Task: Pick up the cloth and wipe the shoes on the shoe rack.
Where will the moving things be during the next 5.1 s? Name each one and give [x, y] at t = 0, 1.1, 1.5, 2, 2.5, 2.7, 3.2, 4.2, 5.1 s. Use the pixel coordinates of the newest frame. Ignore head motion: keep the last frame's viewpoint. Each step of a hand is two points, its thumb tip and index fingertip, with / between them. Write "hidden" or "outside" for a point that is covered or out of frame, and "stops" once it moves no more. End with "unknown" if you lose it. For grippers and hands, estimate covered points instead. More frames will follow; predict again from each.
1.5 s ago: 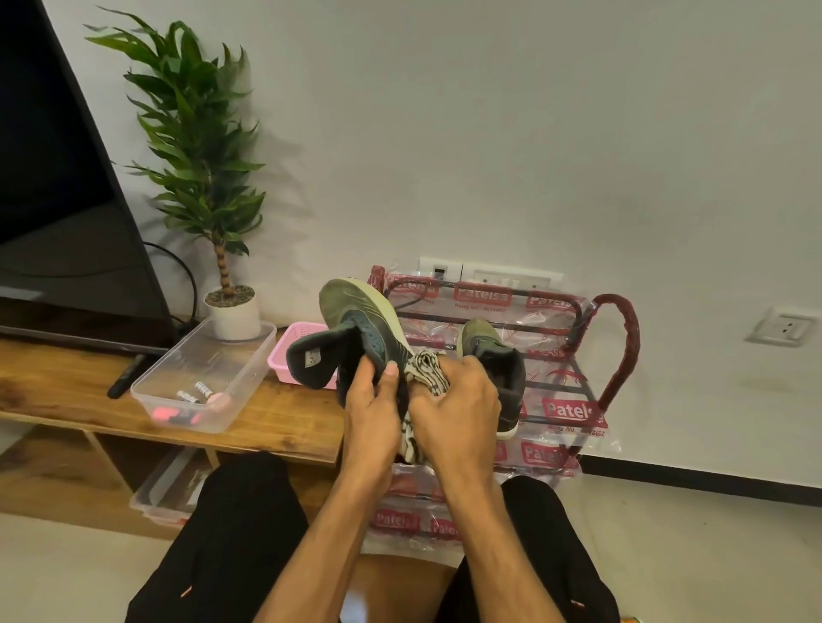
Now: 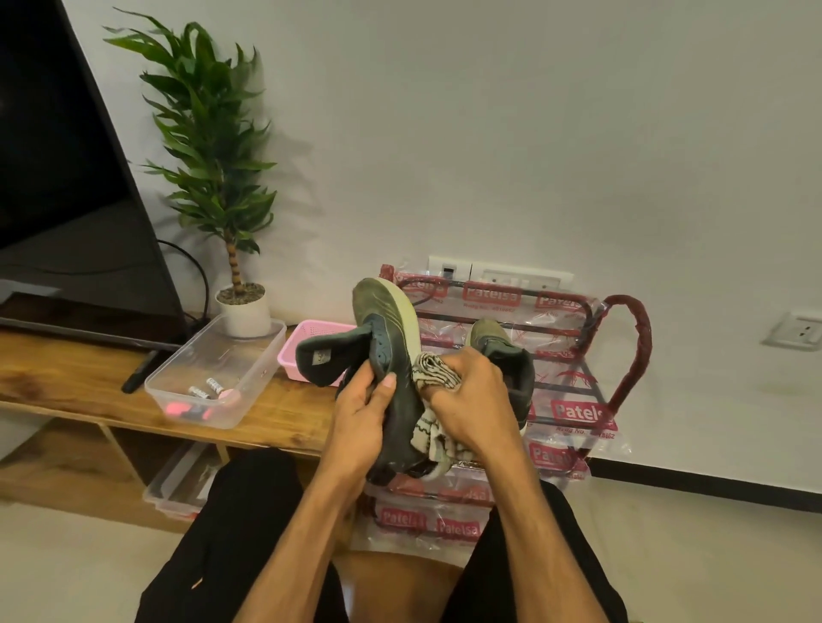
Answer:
green and grey sneaker: [389, 366] [362, 380] [351, 375] [368, 373] [368, 368] [367, 358] [352, 367] [369, 393] [361, 400]
checked cloth: [433, 392] [413, 440] [399, 434] [471, 392] [426, 418] [419, 401] [397, 434] [399, 458] [428, 396]
left hand: [393, 376]/[403, 348] [346, 360]/[346, 344] [356, 366]/[360, 352] [357, 355]/[360, 332] [365, 354]/[369, 329] [373, 356]/[380, 331] [362, 361]/[371, 345] [343, 380]/[348, 379] [356, 380]/[340, 365]
right hand: [428, 387]/[435, 394] [402, 430]/[413, 438] [391, 424]/[390, 428] [462, 380]/[466, 377] [417, 411]/[415, 408] [418, 396]/[418, 399] [393, 428]/[389, 423] [366, 446]/[374, 444] [428, 393]/[428, 374]

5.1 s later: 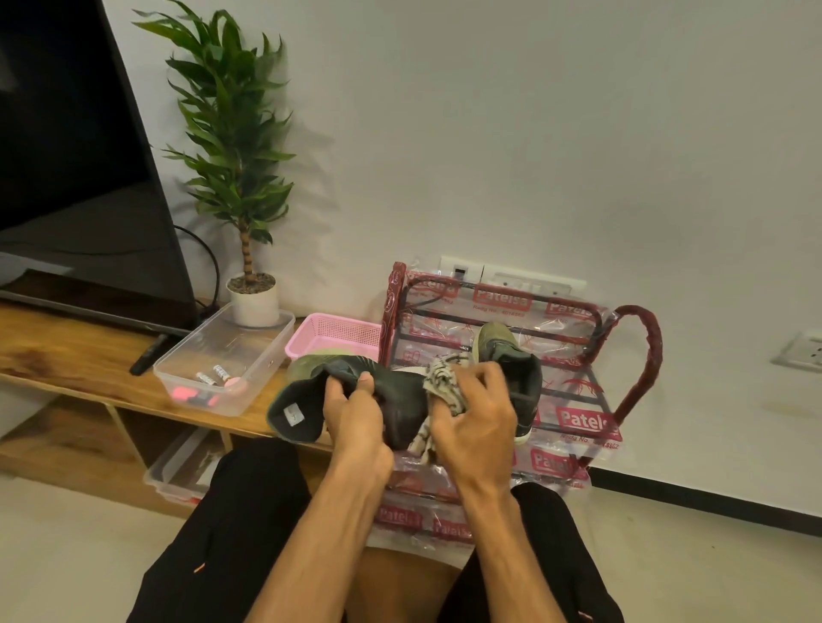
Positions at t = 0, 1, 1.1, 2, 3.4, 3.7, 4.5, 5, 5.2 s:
green and grey sneaker: [370, 396] [363, 371] [365, 373] [384, 383] [472, 343] [457, 346] [421, 343] [424, 340] [430, 338]
checked cloth: [439, 396] [435, 409] [432, 436] [427, 411] [486, 402] [473, 410] [450, 375] [425, 397] [462, 398]
left hand: [367, 375]/[351, 359] [366, 360]/[355, 338] [361, 357]/[350, 336] [385, 397]/[395, 364] [360, 323]/[424, 342] [404, 350]/[416, 337] [421, 389]/[454, 355] [405, 361]/[437, 356] [389, 350]/[426, 347]
right hand: [439, 393]/[440, 374] [426, 396]/[430, 399] [418, 419]/[430, 430] [417, 391]/[429, 410] [450, 405]/[480, 381] [434, 416]/[464, 386] [432, 373]/[436, 340] [409, 398]/[402, 385] [439, 380]/[440, 365]

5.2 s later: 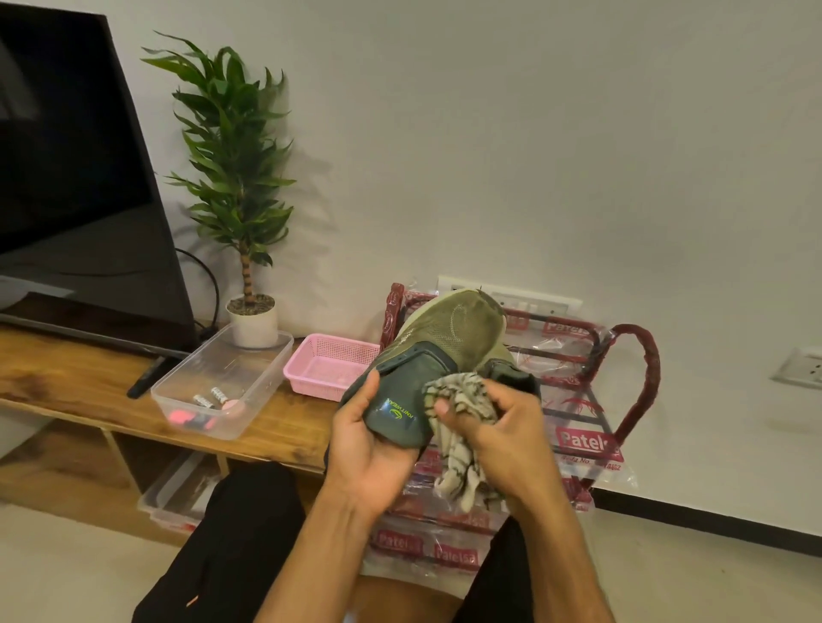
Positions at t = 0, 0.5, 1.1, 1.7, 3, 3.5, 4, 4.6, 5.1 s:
green and grey sneaker: [428, 361] [427, 377] [422, 382] [411, 385] [441, 374] [437, 379] [430, 389] [420, 405] [410, 408]
checked cloth: [460, 421] [438, 419] [430, 423] [445, 403] [424, 404] [442, 398] [479, 397] [460, 385] [434, 402]
left hand: [387, 374]/[424, 370] [369, 363]/[436, 377] [371, 376]/[446, 386] [378, 367]/[448, 378] [389, 378]/[433, 381] [389, 385]/[438, 386] [380, 384]/[425, 385] [408, 388]/[456, 396] [381, 382]/[454, 384]
right hand: [436, 404]/[437, 389] [431, 415]/[424, 397] [410, 425]/[404, 420] [423, 391]/[425, 389] [422, 417]/[425, 376] [436, 400]/[447, 365] [464, 401]/[480, 365] [459, 397]/[471, 358] [433, 410]/[426, 380]

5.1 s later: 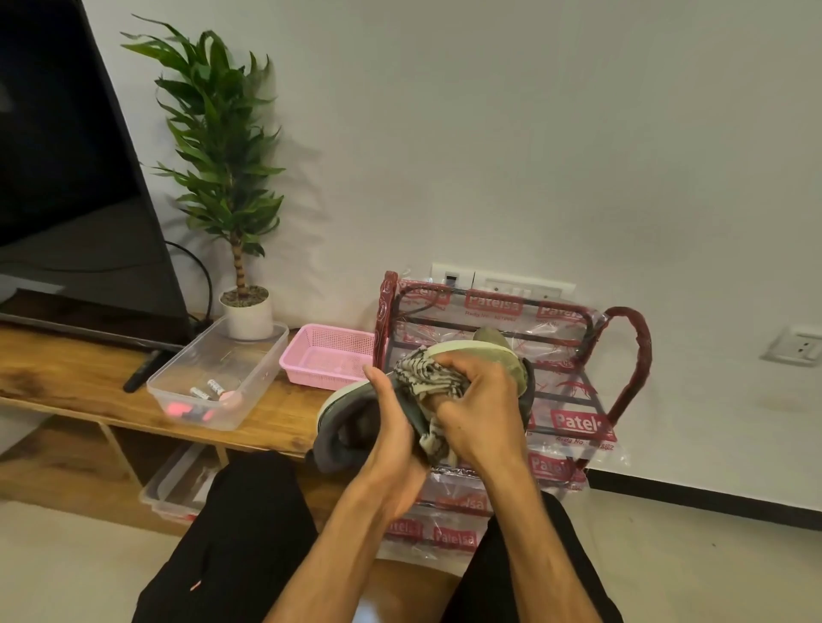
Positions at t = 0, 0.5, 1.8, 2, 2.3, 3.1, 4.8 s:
green and grey sneaker: [405, 392] [412, 386] [402, 384] [402, 377] [404, 380] [392, 404] hidden
checked cloth: [428, 385] [444, 375] [467, 399] [434, 414] [463, 409] [502, 346] [460, 365]
left hand: [375, 367]/[447, 367] [358, 361]/[438, 366] [383, 367]/[422, 367] [375, 360]/[432, 372] [368, 361]/[418, 363] [374, 365]/[423, 368] unknown
right hand: [427, 392]/[419, 364] [442, 385]/[452, 342] [452, 401]/[466, 369] [416, 419]/[422, 386] [450, 413]/[457, 385] [500, 362]/[509, 322] [458, 374]/[460, 341]

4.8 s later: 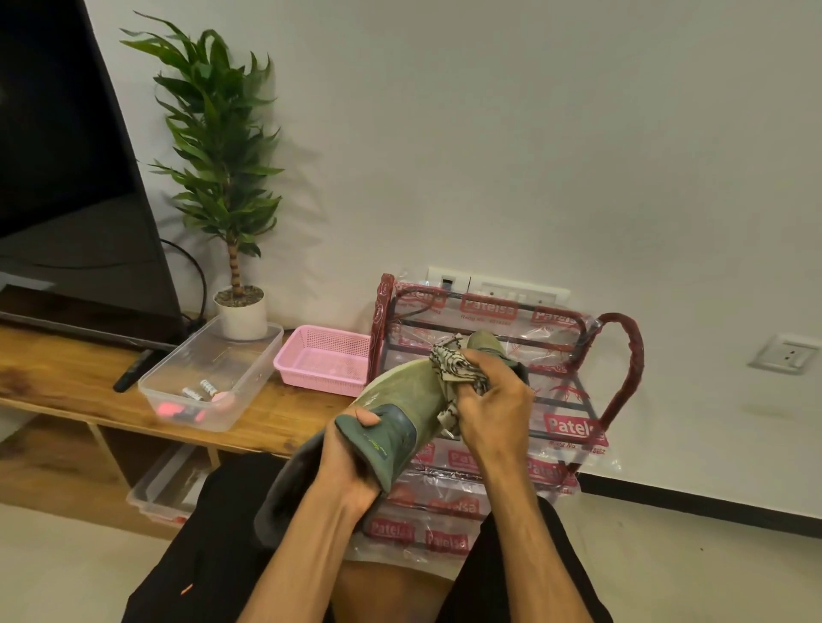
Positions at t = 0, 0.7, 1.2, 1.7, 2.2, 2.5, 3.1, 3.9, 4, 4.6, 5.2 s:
green and grey sneaker: hidden hidden hidden [352, 432] [359, 432] [355, 442] [351, 439] [349, 441] [347, 439] [357, 433] [359, 448]
checked cloth: [457, 370] [475, 386] [470, 375] [458, 371] [451, 381] [458, 382] [438, 402] [434, 401] [436, 400] [457, 386] [421, 406]
right hand: [455, 379]/[458, 346] [478, 367]/[491, 358] [471, 387]/[466, 342] [465, 394]/[459, 354] [455, 408]/[455, 363] [460, 407]/[459, 367] [446, 430]/[440, 391] [439, 429]/[432, 391] [442, 425]/[437, 384] [464, 409]/[455, 371] [435, 425]/[412, 395]

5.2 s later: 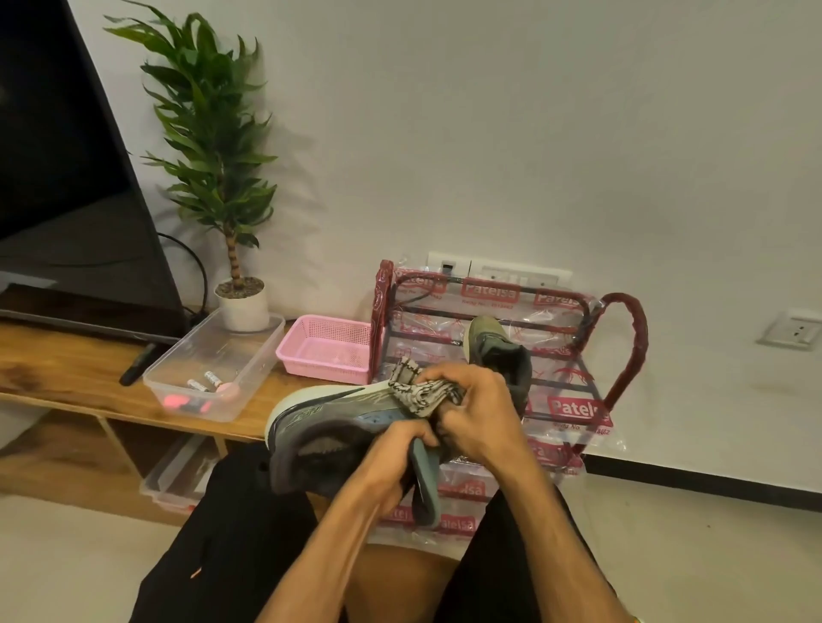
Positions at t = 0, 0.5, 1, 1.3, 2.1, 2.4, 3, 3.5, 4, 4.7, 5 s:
green and grey sneaker: [360, 433] [369, 425] [363, 436] [362, 436] [360, 418] [357, 428] [353, 427] [357, 419] [351, 414] [366, 421] [354, 403]
checked cloth: [420, 390] [458, 368] [414, 389] [427, 384] [470, 384] [479, 401] [457, 408] [421, 398] [424, 407] [439, 416] [422, 409]
left hand: [440, 439]/[447, 437] [450, 433]/[443, 442] [435, 423]/[449, 418] [440, 435]/[451, 432] [425, 430]/[420, 435] [425, 427]/[419, 438] [412, 406]/[416, 414] [428, 443]/[446, 434] [426, 432]/[444, 416] [433, 427]/[445, 408] [421, 426]/[442, 414]
right hand: [435, 409]/[411, 380] [457, 379]/[452, 356] [413, 393]/[407, 368] [428, 393]/[420, 363] [458, 389]/[466, 360] [468, 394]/[465, 366] [455, 410]/[453, 378] [424, 407]/[404, 376] [420, 411]/[405, 386] [441, 425]/[418, 409] [430, 415]/[402, 394]

